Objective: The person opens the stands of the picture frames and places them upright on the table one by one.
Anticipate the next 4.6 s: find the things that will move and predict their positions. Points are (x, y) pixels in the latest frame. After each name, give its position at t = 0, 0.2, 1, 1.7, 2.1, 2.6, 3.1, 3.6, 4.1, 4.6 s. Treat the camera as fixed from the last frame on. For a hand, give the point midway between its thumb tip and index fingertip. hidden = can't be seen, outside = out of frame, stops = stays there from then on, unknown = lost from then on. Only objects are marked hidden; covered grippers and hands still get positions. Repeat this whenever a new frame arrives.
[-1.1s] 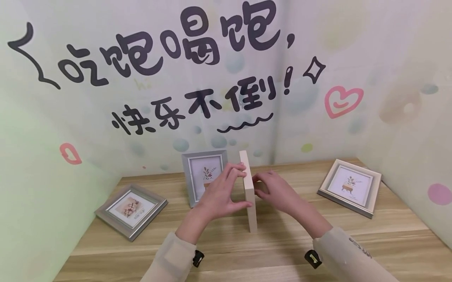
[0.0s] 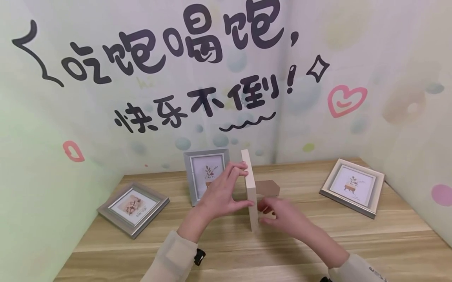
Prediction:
light wooden picture frame: (250, 190) (250, 189) (251, 190) (259, 190) (266, 189) (272, 187) (272, 187) (266, 173) (265, 168) (266, 170)
left hand: (250, 189) (250, 188) (236, 162) (245, 175) (249, 183) (251, 189) (250, 190) (247, 183) (250, 179) (250, 181)
right hand: (257, 215) (254, 218) (254, 218) (258, 214) (274, 211) (287, 206) (292, 207) (286, 188) (282, 181) (282, 181)

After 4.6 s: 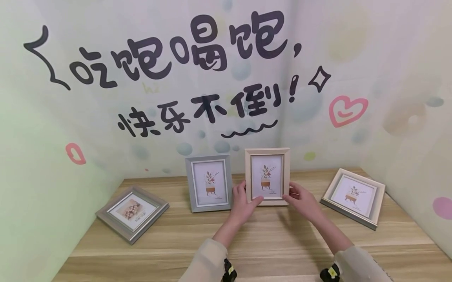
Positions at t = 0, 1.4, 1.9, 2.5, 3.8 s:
left hand: (252, 188) (249, 188) (265, 192) (285, 196) (320, 197)
right hand: (283, 188) (288, 191) (299, 192) (325, 195) (369, 211)

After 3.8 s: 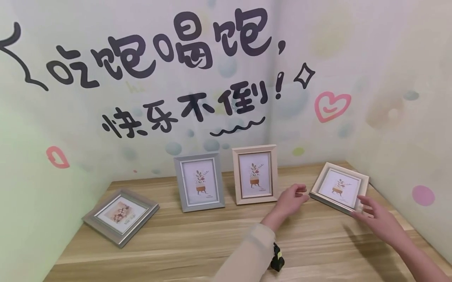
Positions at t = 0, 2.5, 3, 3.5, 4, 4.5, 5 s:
cream picture frame with blue-gray sides: (340, 188) (334, 192) (333, 187) (332, 179) (326, 182) (318, 186) (315, 188)
left hand: (307, 192) (306, 196) (302, 196) (296, 193) (290, 195) stops

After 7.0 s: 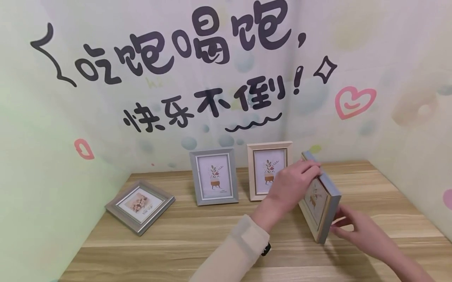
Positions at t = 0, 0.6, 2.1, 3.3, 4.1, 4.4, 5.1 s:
cream picture frame with blue-gray sides: (318, 198) (313, 197) (310, 197) stops
left hand: (317, 172) (311, 173) stops
right hand: (325, 219) (320, 191) (312, 188) (320, 202) (312, 228) (312, 231) (307, 229)

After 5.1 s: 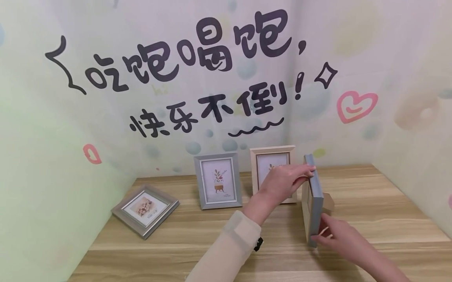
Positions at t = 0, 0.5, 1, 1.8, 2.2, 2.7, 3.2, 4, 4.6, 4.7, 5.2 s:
cream picture frame with blue-gray sides: (312, 201) (312, 201) (317, 203) (326, 211) (328, 213) (329, 213) (332, 210) (341, 194) (331, 176) stops
left hand: (312, 175) (305, 171) (297, 183) (301, 197) (300, 200) (298, 201) (299, 202) (306, 198) (307, 190) stops
right hand: (310, 232) (308, 228) (316, 228) (337, 241) (347, 247) (352, 244) (356, 242) (352, 213) (347, 186) (346, 185) (344, 184)

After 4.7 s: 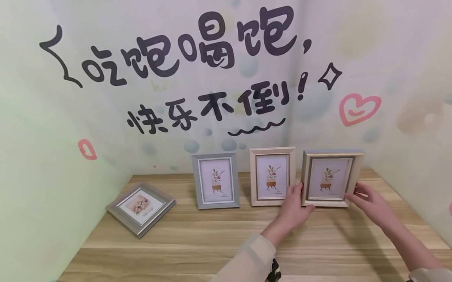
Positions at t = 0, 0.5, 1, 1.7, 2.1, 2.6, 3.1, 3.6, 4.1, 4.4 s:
left hand: (307, 192) (308, 192) (315, 197) (299, 198) (272, 199) (225, 199) (178, 205) (145, 212) (134, 218) (132, 219)
right hand: (346, 189) (344, 188) (348, 189) (356, 187) (356, 190) (309, 199) (235, 217) (193, 222) (172, 215) (169, 206)

